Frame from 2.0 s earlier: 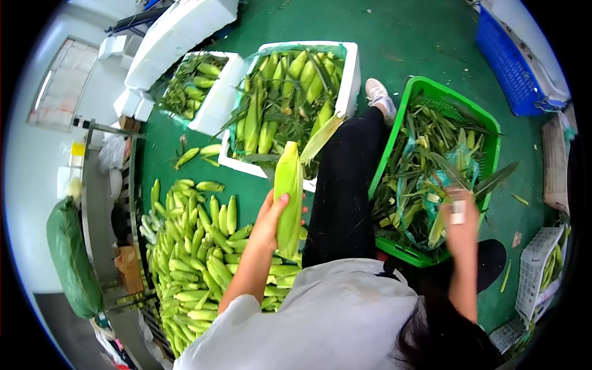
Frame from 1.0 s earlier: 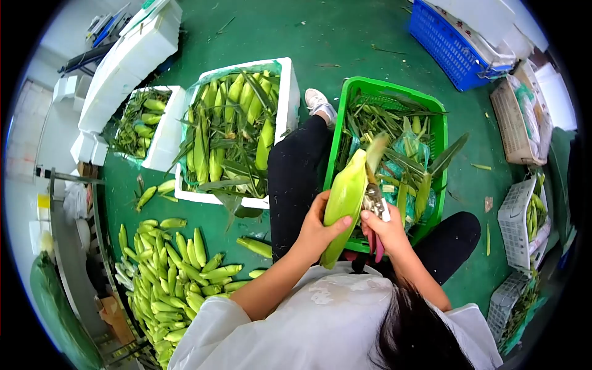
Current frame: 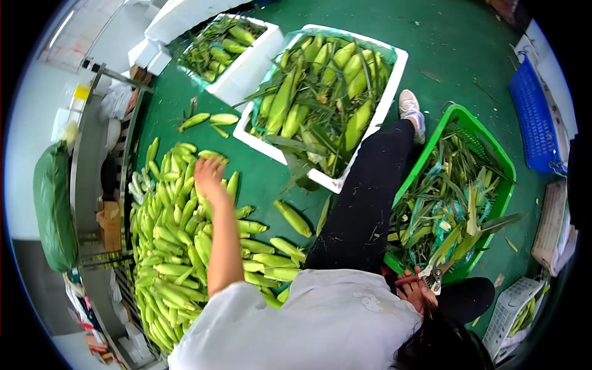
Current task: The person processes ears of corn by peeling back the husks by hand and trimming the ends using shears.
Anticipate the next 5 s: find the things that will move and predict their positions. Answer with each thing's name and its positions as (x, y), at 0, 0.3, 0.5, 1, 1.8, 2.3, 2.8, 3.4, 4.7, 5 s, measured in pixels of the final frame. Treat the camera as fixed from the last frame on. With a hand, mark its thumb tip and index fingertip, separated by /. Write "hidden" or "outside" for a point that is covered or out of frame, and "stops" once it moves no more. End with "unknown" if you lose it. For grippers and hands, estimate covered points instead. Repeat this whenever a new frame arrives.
pruning shears with pink handles: (428, 277) (441, 276) (451, 274) (477, 263) (478, 300) (479, 285) (459, 260) (503, 262) (440, 245) (421, 261)
ear of corn: (357, 125) (360, 118) (362, 96) (477, 234) (486, 247) (493, 230) (487, 230) (464, 245) (155, 259) hidden
left hand: (205, 163)/(203, 156) (359, 136)/(347, 127) (362, 124)/(349, 107) (451, 250)/(463, 213) (464, 261)/(476, 227) (491, 227)/(487, 205) (478, 211)/(475, 202) (461, 205)/(471, 227) (144, 255)/(151, 248) (215, 128)/(225, 128)
right hand: (424, 287)/(416, 267) (438, 285)/(429, 268) (443, 284)/(442, 264) (465, 272)/(484, 245) (471, 311)/(470, 294) (472, 293)/(470, 278) (453, 258)/(466, 246) (504, 277)/(494, 247) (432, 249)/(430, 243) (421, 260)/(416, 253)

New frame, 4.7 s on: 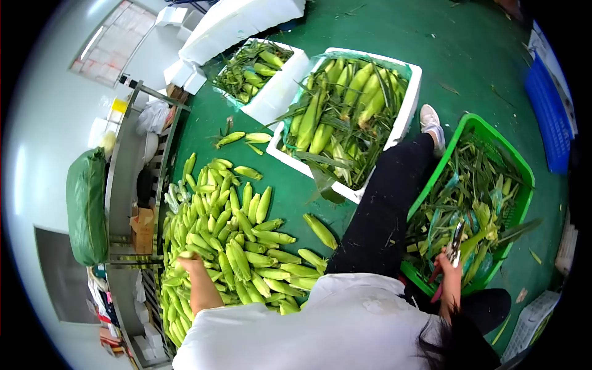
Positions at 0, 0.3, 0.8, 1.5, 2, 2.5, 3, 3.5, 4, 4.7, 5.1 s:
pruning shears with pink handles: (452, 252) (434, 267) (450, 281) (483, 281) (487, 301) (494, 290) (483, 282) (474, 270) (479, 274) (506, 276) (497, 278)
ear of corn: (308, 122) (308, 122) (336, 125) (466, 244) (466, 265) (488, 253) (475, 239) (483, 232) (454, 210) (474, 236) (477, 256)
left hand: (176, 253)/(184, 248) (249, 144)/(258, 145) (340, 137)/(333, 125) (442, 261)/(462, 229) (456, 269)/(458, 268) (476, 274)/(491, 222) (472, 254)/(478, 226) (482, 216)/(478, 213) (455, 187)/(456, 195) (469, 258)/(477, 224) (459, 253)/(480, 239)
right hand: (444, 255)/(443, 250) (433, 266)/(430, 260) (438, 282)/(446, 267) (472, 290)/(471, 281) (473, 320)/(478, 289) (493, 291)/(485, 284) (474, 284)/(471, 275) (465, 265)/(491, 263) (468, 273)/(477, 263) (493, 276)/(498, 266) (485, 279)/(490, 266)

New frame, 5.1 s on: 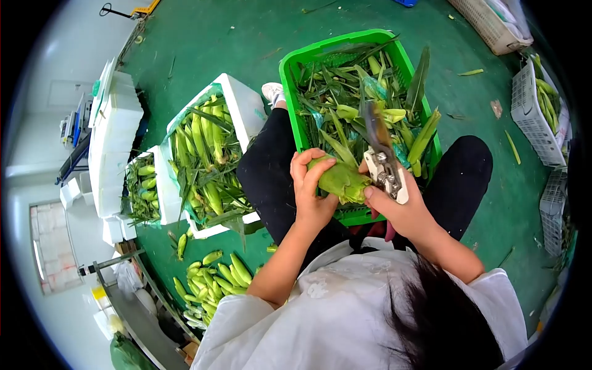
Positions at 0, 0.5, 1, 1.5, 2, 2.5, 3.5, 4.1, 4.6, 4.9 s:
pruning shears with pink handles: (386, 173) (411, 182) (357, 208) (358, 185) (403, 204) (388, 157) (396, 181) (347, 186) (390, 160) (354, 213)
ear of corn: (340, 179) (361, 197) (308, 202) (321, 194) (311, 179) (310, 172) (352, 174) (300, 158) (239, 215) (232, 348)
left hand: (342, 184)/(333, 160) (373, 217)/(369, 171) (300, 198)/(295, 172) (335, 221)/(331, 178) (264, 168)/(291, 157) (278, 152)/(303, 142) (344, 150)/(360, 153) (289, 153)/(300, 140) (222, 217)/(242, 194) (222, 348)/(226, 344)
right hand: (367, 192)/(363, 173) (395, 206)/(379, 184) (341, 234)/(337, 206) (340, 205)/(330, 188) (383, 234)/(373, 210) (368, 173)/(370, 154) (376, 201)/(376, 166) (344, 197)/(345, 168) (374, 167)/(378, 157) (352, 215)/(346, 211)

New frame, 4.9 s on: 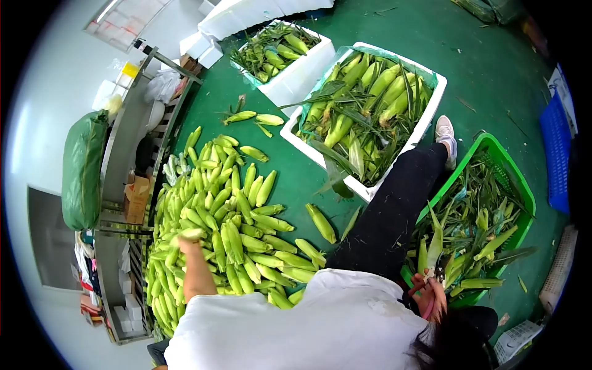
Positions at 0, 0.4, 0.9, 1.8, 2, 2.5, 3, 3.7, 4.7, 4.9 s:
pruning shears with pink handles: (432, 280) (433, 289) (444, 285) (476, 299) (482, 297) (466, 283) (482, 297) (474, 294) (441, 278) (435, 282)
ear of corn: (338, 130) (338, 130) (357, 155) (460, 273) (466, 266) (486, 236) (473, 217) (475, 239) hidden hidden
left hand: (182, 229)/(187, 229) (315, 143)/(312, 140) (357, 139)/(363, 152) (476, 282)/(464, 272) (480, 268)/(473, 264) (491, 227)/(490, 215) (481, 204)/(476, 198) (481, 247)/(479, 232) (173, 220)/(180, 214) (300, 105)/(298, 97)
right hand: (434, 281)/(425, 271) (430, 291)/(428, 281) (437, 293)/(440, 276) (468, 306)/(481, 287) (475, 302)/(472, 293) (463, 281)/(467, 267) (472, 293)/(477, 288) (461, 301)/(474, 283) (438, 278)/(433, 270) (431, 285)/(430, 274)

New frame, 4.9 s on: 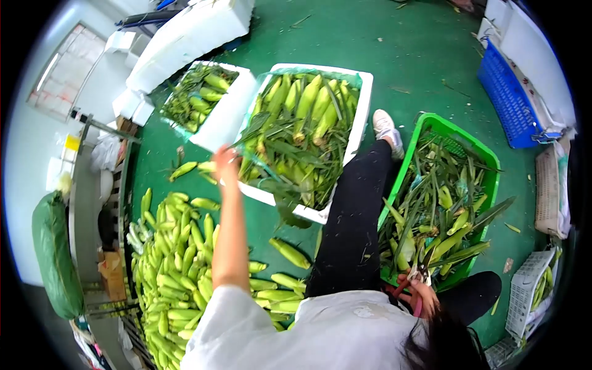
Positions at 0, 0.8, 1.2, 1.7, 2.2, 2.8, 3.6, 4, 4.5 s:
pruning shears with pink handles: (416, 277) (451, 250) (452, 271) (470, 271) (478, 274) (475, 275) (481, 275) (482, 263) (524, 311)
ear of corn: hidden (431, 190) (436, 235) (474, 231) (455, 227) (462, 246) (465, 252) (471, 257) (506, 288)
left hand: (228, 153)/(225, 144) (396, 217)/(406, 181) (410, 250)/(426, 223) (461, 232)/(485, 218) (464, 225)/(462, 213) (454, 261)/(466, 236) (454, 258)/(468, 237) (475, 255)/(479, 242) (439, 201)/(432, 199)
right hand: (414, 282)/(409, 271) (441, 260)/(449, 233) (444, 276)/(443, 274) (456, 279)/(466, 257) (467, 273)/(478, 261) (465, 282)/(464, 276) (473, 275)/(471, 267) (473, 260)/(477, 247) (520, 312)/(525, 294)

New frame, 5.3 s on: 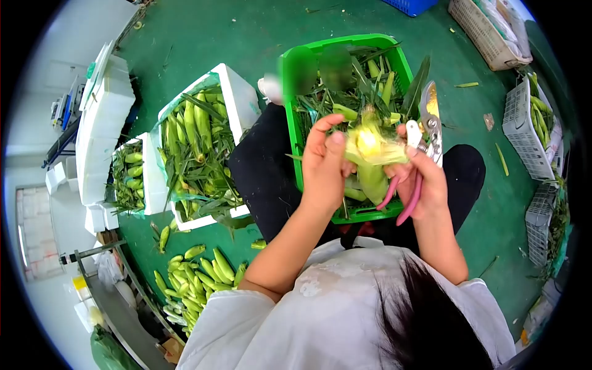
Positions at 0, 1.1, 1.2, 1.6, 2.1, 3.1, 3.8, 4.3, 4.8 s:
pruning shears with pink handles: (422, 148) (360, 195) (368, 199) (392, 200) (340, 155) (418, 99) (384, 171) (387, 175) (375, 185)
ear of corn: hidden (177, 132) (177, 132) (182, 117) (283, 141) (294, 119) (324, 142) (351, 143) (252, 158)
left hand: (341, 133)/(343, 120) (177, 318)/(177, 316) (153, 259)/(149, 256) (196, 119)/(197, 131) (284, 184)/(261, 154) (299, 145)/(306, 121) (303, 140)/(317, 133) (319, 137)/(345, 134) (265, 155)/(278, 152)
right hand: (408, 151)/(399, 129) (359, 203)/(351, 196) (368, 202)/(359, 196) (392, 210)/(382, 200) (326, 177)/(337, 128) (406, 101)/(410, 83) (373, 188)/(367, 179) (374, 195)/(375, 187) (362, 197)/(361, 188)

